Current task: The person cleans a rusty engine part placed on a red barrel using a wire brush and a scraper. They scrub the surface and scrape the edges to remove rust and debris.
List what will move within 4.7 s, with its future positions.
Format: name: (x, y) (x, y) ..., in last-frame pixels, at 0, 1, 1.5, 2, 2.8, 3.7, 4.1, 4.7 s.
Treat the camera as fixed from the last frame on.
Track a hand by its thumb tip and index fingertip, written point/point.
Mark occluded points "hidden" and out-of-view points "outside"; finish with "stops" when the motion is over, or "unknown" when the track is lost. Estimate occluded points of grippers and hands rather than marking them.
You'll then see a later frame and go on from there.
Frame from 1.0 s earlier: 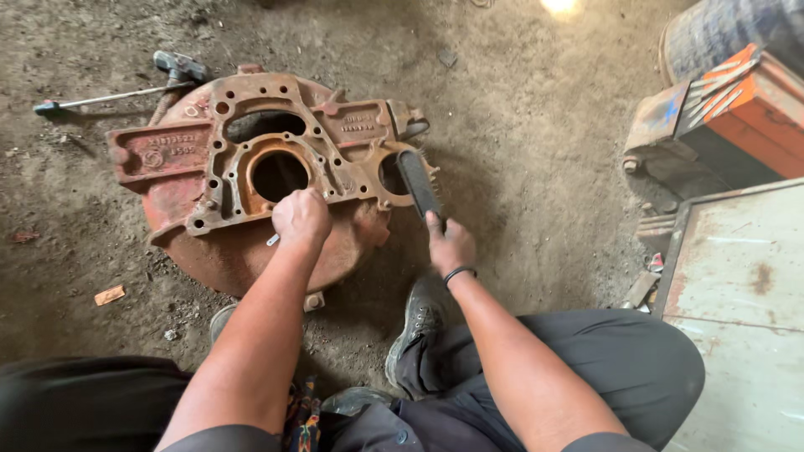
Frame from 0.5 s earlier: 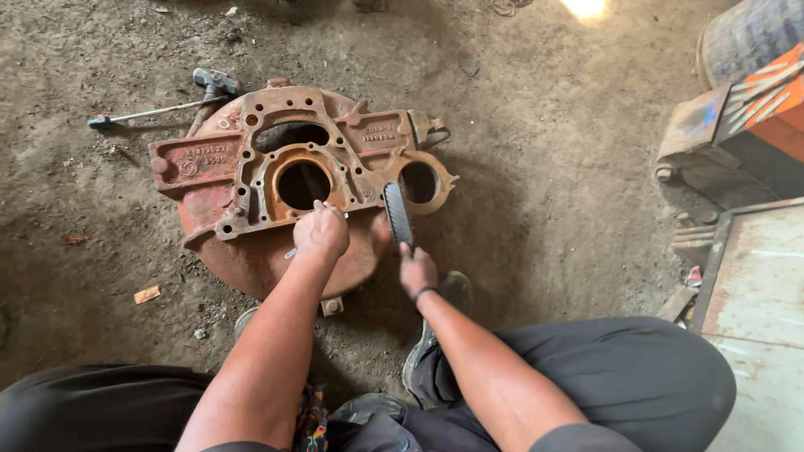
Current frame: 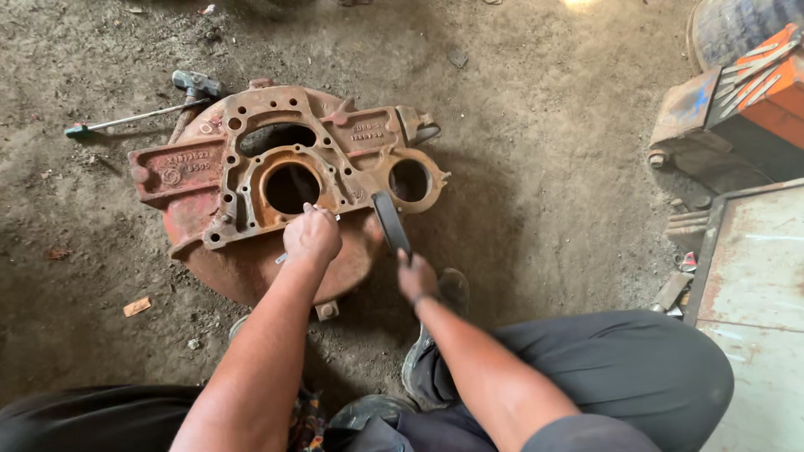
black wire brush: (394, 234) (409, 233) (413, 215) (413, 205) (393, 219) (400, 204) (426, 167) (400, 149)
thin metal scraper blade: (290, 252) (290, 246) (286, 246) (287, 248) (287, 244) (301, 251) (318, 246) (317, 244)
left hand: (323, 223)/(317, 211) (324, 223)/(326, 223) (321, 226)/(311, 201) (322, 231)/(311, 203) (322, 220)/(322, 222) (334, 222)/(313, 199) (355, 227)/(355, 191) (353, 231)/(351, 194)
right hand: (401, 251)/(405, 261) (400, 247)/(400, 271) (401, 232)/(396, 254) (411, 223)/(408, 244) (396, 239)/(393, 264) (407, 236)/(407, 256) (433, 195)/(443, 180) (401, 186)/(407, 152)

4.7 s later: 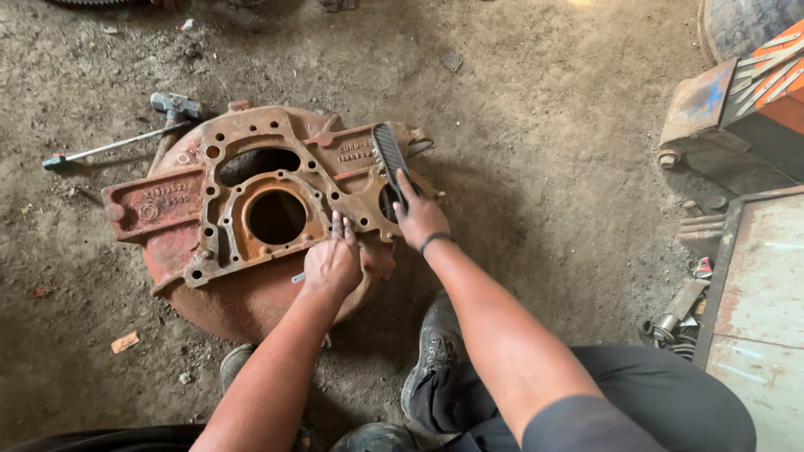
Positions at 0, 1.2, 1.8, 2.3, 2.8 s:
black wire brush: (393, 167) (437, 218) (434, 230) (439, 246) (460, 236)
right hand: (396, 206)/(400, 169) (429, 269)/(438, 217) (427, 280)/(434, 232) (436, 297)/(442, 251) (435, 274)/(469, 236)

